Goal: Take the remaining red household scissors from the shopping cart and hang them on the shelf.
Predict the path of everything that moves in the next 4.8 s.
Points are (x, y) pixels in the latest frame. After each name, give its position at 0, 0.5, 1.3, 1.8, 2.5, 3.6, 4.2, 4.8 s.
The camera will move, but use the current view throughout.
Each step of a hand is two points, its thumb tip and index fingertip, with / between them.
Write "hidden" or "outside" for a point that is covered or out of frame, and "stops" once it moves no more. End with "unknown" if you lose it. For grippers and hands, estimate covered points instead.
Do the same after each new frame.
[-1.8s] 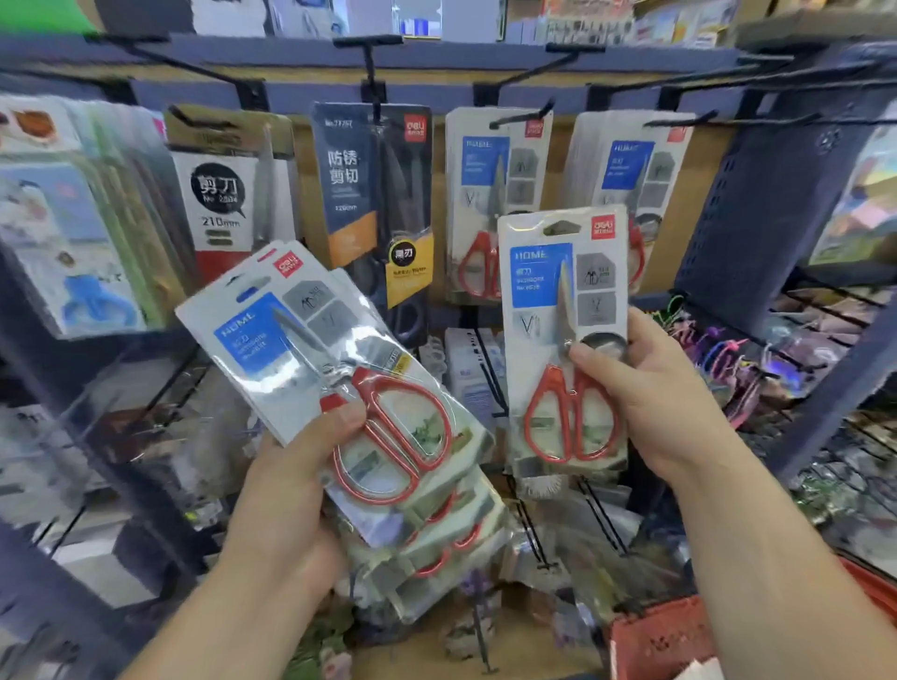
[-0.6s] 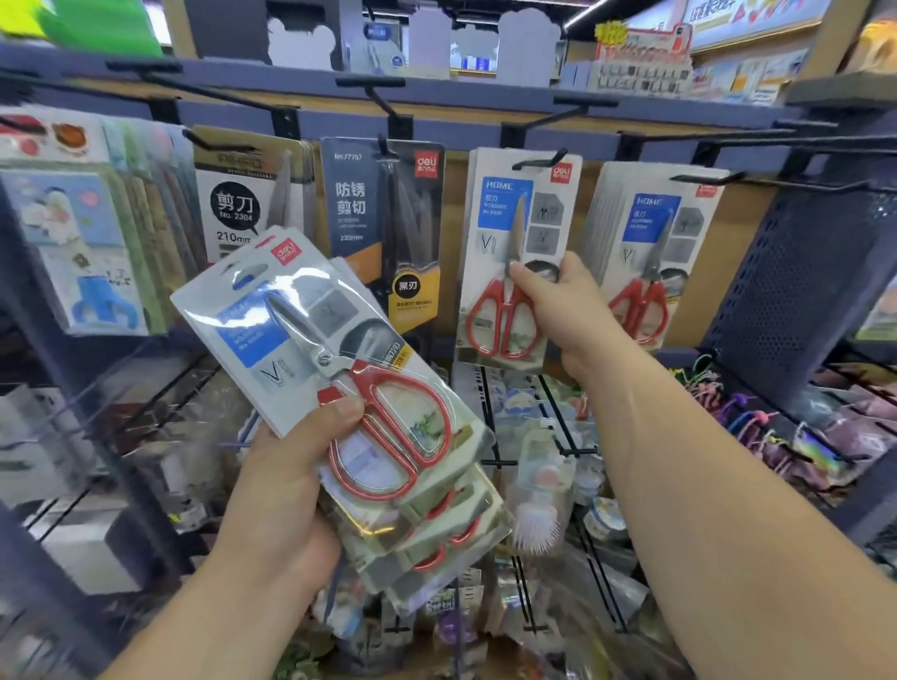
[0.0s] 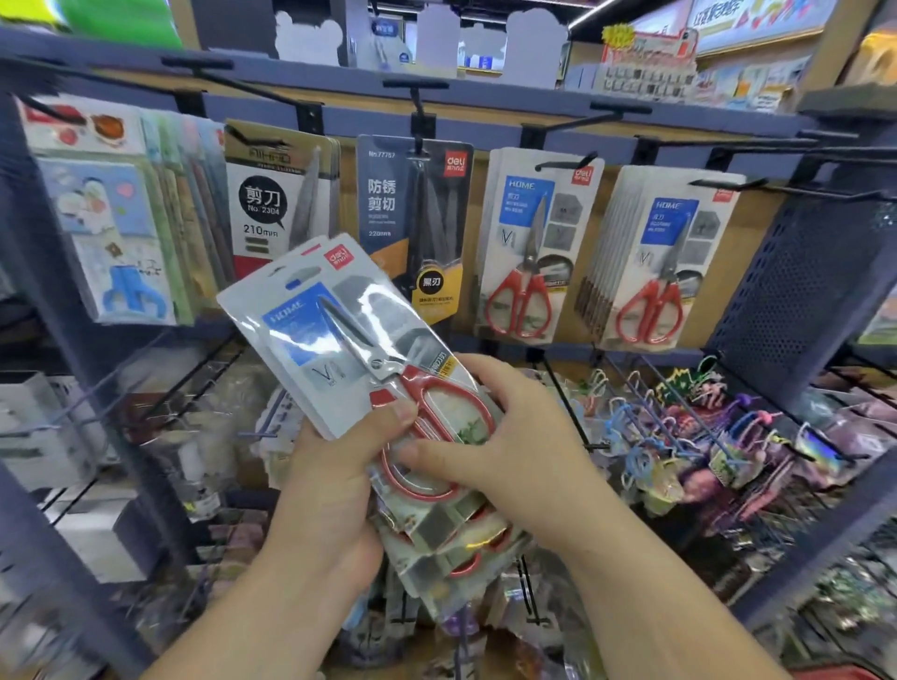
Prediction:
red scissors pack: (367, 367) (460, 341) (573, 284) (550, 255) (553, 249) (553, 249) hidden hidden
red scissors pack: hidden (340, 381) (336, 347) (368, 335) (426, 336) (575, 335) (564, 277) (559, 199)
red scissors pack: hidden hidden hidden hidden hidden (463, 414) (432, 391) (440, 373)
left hand: (420, 421)/(406, 371) (403, 412)/(396, 381) (394, 403)/(373, 365) (412, 397)/(392, 354) (471, 386)/(447, 351) (483, 439)/(479, 385) (450, 415)/(440, 354) (467, 390)/(452, 334)
right hand: (395, 452)/(421, 373) (461, 414)/(485, 376) (568, 354)/(587, 327) (545, 317)/(555, 312) (470, 413)/(489, 358) (584, 449)/(592, 400) (567, 356)/(567, 331) (513, 370)/(522, 336)

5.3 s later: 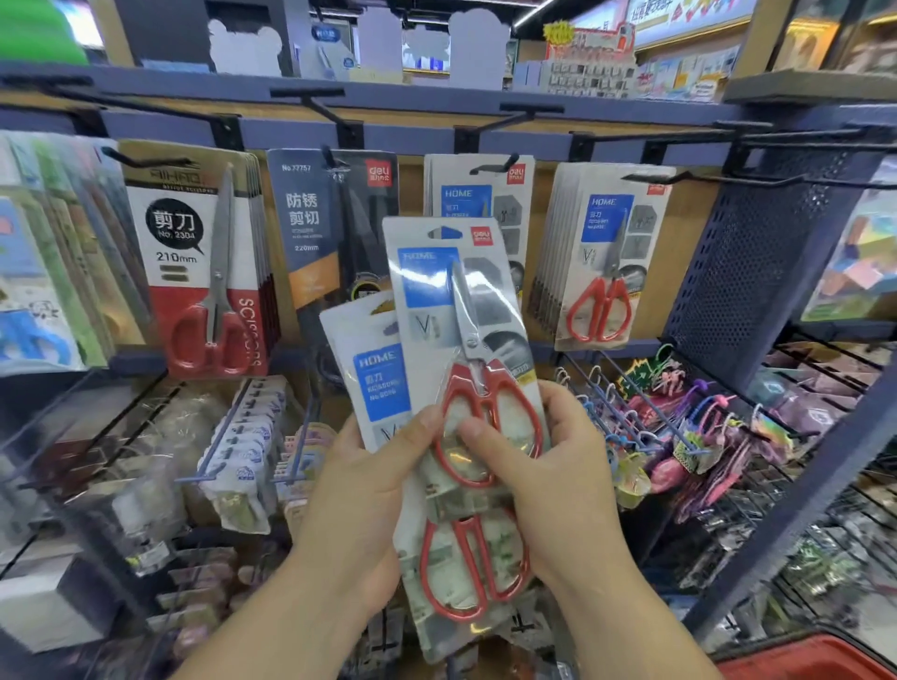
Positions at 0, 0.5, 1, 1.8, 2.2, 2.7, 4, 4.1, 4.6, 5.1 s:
red scissors pack: (465, 358) (469, 371) (522, 301) (492, 275) (438, 252) (438, 252) (438, 252) (438, 252) hidden hidden
red scissors pack: (428, 498) (401, 495) (372, 450) (360, 439) (379, 433) (456, 391) (519, 287) (518, 285) (494, 293) (503, 285)
red scissors pack: hidden hidden hidden hidden hidden (384, 449) (360, 424) stops
red scissors pack: hidden hidden (294, 298) (284, 277) (297, 281) (320, 336) (266, 295) stops
left hand: (441, 413)/(440, 378) (389, 399)/(403, 381) (332, 381)/(342, 361) (324, 375)/(334, 349) (342, 371)/(355, 349) (369, 389)/(376, 360) (313, 371)/(320, 340) stops
right hand: (458, 425)/(490, 401) (471, 423)/(487, 412) (534, 390)/(544, 356) (502, 341)/(506, 343) (386, 504)/(426, 413) (449, 441)/(473, 407) (511, 358)/(513, 351) (509, 355)/(518, 358) (493, 347)/(494, 347) (492, 346)/(500, 326)

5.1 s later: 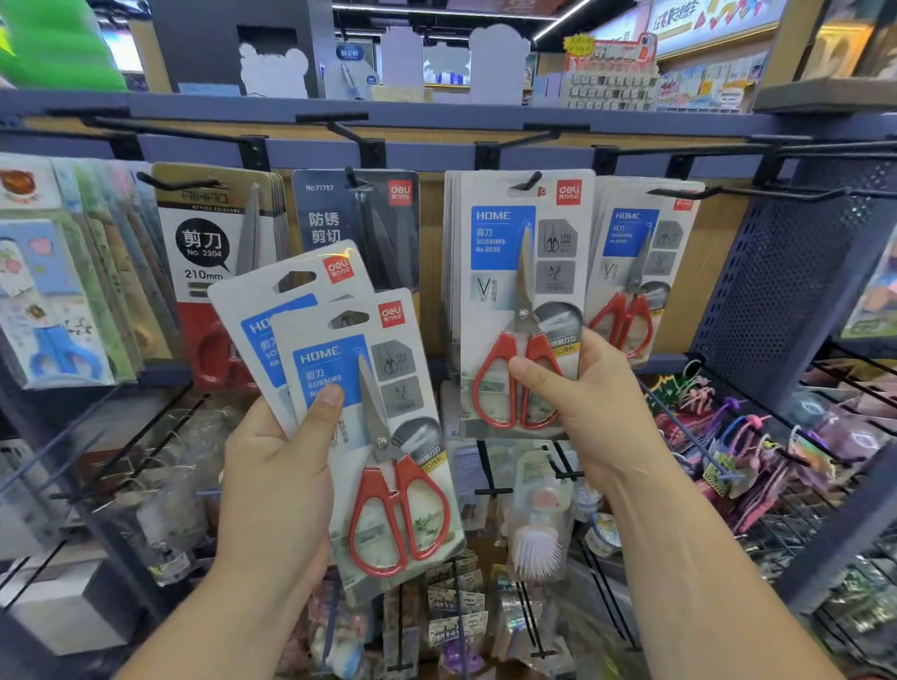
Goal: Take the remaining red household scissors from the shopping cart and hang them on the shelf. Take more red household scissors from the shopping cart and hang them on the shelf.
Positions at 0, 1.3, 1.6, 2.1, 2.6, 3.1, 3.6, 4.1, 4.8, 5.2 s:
red scissors pack: (524, 304) (510, 236) (510, 236) (510, 236) hidden hidden hidden hidden hidden hidden
red scissors pack: (376, 442) (458, 411) (490, 393) (556, 328) (553, 305) (580, 307) (558, 298) hidden hidden hidden
red scissors pack: (285, 311) (359, 368) (386, 358) (380, 355) (423, 336) (499, 314) (502, 286) (505, 283) hidden hidden
left hand: (331, 388)/(338, 359) (384, 391)/(397, 350) (433, 436)/(459, 395) (389, 414)/(392, 382) (377, 383)/(403, 338) (470, 341)/(480, 316) (469, 341)/(478, 342) (478, 408)/(438, 344) outside outside
right hand: (512, 365)/(521, 344) (438, 481)/(476, 414) (468, 467)/(493, 422) (532, 408)/(570, 377) (541, 376)/(584, 362) (559, 373)/(563, 365) (546, 346)/(533, 357) (572, 400)/(578, 385) outside outside

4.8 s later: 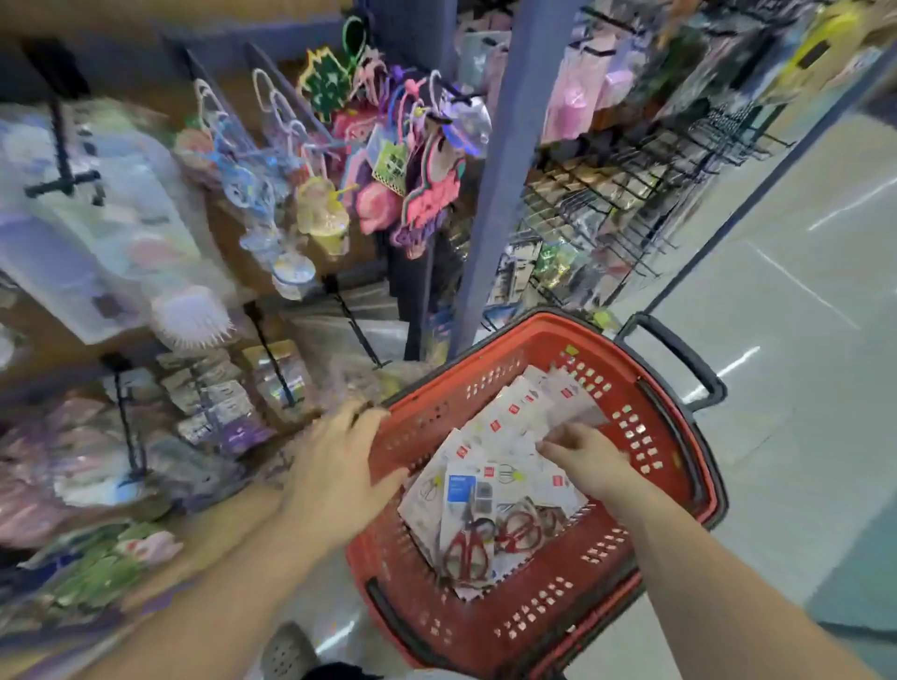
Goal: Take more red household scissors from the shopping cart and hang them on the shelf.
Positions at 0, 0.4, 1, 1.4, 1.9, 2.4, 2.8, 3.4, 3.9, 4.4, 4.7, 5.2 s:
red scissors pack: (468, 526) (485, 508) (483, 489) (545, 468) (522, 479) (529, 489) stops
stack of red scissors packs: (435, 491) (435, 491) (435, 491) (458, 466) (457, 463) (444, 466) (435, 479) (470, 497) (467, 521) (471, 508) (464, 493) (485, 509)
pair of red scissors packs: hidden hidden hidden (491, 433) (491, 433) (478, 442) (458, 466) (505, 466) (516, 489) (527, 482) (539, 494) (525, 502)
left hand: (408, 476)/(385, 419) (431, 549)/(389, 491) (445, 537)/(416, 486) (474, 511)/(437, 464) (464, 481)/(443, 458) (437, 468)/(427, 473) (431, 479)/(424, 487) (461, 488)/(454, 477) (454, 504)/(447, 490) (455, 493)/(448, 479) (451, 477)/(447, 463) (479, 470)/(479, 462)
right hand: (535, 442)/(545, 449) (508, 476)/(514, 464) (504, 463)/(502, 464) (566, 444)/(566, 445) (546, 447)/(547, 435) (496, 433)/(497, 428) (465, 463)/(468, 456) (522, 448)/(498, 430) (528, 468)/(523, 454) (527, 453)/(518, 436) (531, 457)/(533, 450) (494, 456)/(488, 421)

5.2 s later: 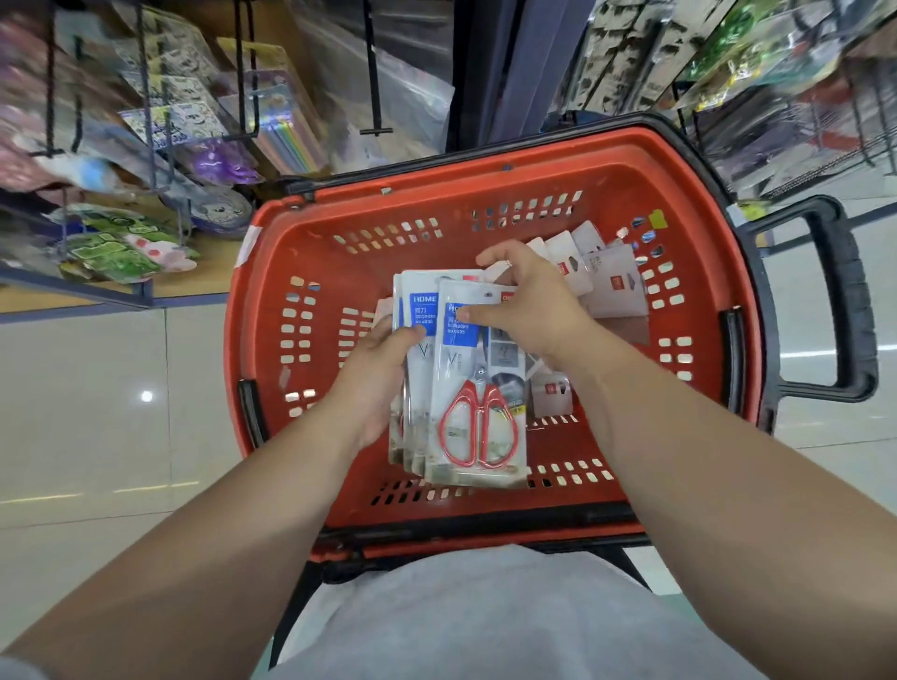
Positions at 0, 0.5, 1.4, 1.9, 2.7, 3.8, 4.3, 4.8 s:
red scissors pack: (496, 374) (496, 374) (496, 374) (496, 374) (445, 368) (452, 334) (493, 327) (498, 373)
stack of red scissors packs: (416, 372) (410, 354) (374, 337) (355, 350) (350, 357) (347, 366) (351, 364) (407, 357)
pair of red scissors packs: (479, 386) (424, 350) (377, 342) (359, 354) (358, 358) (352, 368) (357, 365) (412, 352)
left hand: (428, 324)/(437, 315) (434, 340)/(420, 314) (401, 332)/(372, 307) (379, 342)/(350, 315) (380, 355)/(332, 321) (370, 361)/(331, 326) (377, 364)/(337, 324) (444, 349)/(423, 314)
right hand: (457, 316)/(476, 270) (437, 310)/(438, 290) (525, 295)/(582, 264) (496, 275)/(514, 272) (467, 362)/(470, 336) (456, 326)/(480, 302) (499, 292)/(500, 284) (489, 280)/(483, 274)

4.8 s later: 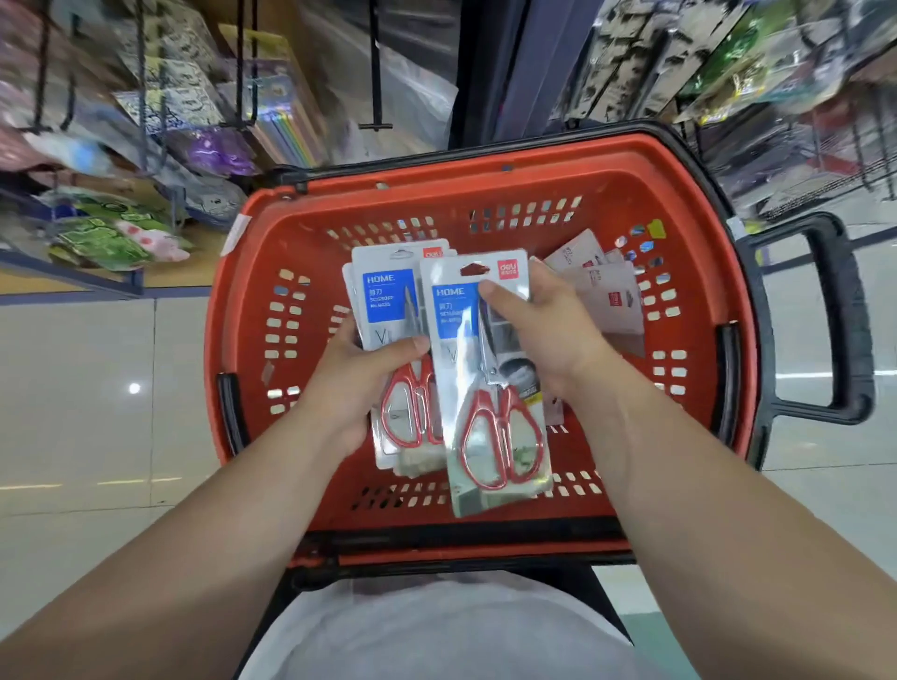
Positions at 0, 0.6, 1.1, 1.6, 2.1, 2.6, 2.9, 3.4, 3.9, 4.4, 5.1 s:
red scissors pack: (488, 379) (432, 378) (419, 332) (374, 352) (346, 369) (344, 366) (351, 363) (338, 361) (374, 323) (415, 324) (391, 367)
stack of red scissors packs: (395, 358) (363, 333) (354, 312) (311, 327) (283, 341) (274, 334) (281, 326) (257, 333) (278, 312) (328, 291) (317, 333)
bunch of red scissors packs: (473, 409) (473, 409) (473, 409) (473, 409) (480, 416) (504, 398) (511, 396) (519, 361) (526, 308) (522, 284) (493, 362)
left hand: (433, 351)/(414, 314) (426, 360)/(414, 326) (421, 319)/(422, 311) (389, 371)/(370, 328) (369, 393)/(341, 345) (366, 385)/(334, 341) (374, 381)/(343, 338) (360, 380)/(334, 336) (407, 340)/(373, 304) (455, 353)/(409, 299) (427, 380)/(380, 342)
right hand: (483, 282)/(477, 276) (431, 294)/(458, 281) (441, 336)/(438, 308) (475, 339)/(455, 328) (462, 399)/(476, 377) (520, 373)/(523, 359) (541, 380)/(541, 373) (550, 366)/(547, 367) (583, 342)/(554, 321) (560, 333)/(541, 266) (501, 397)/(498, 340)

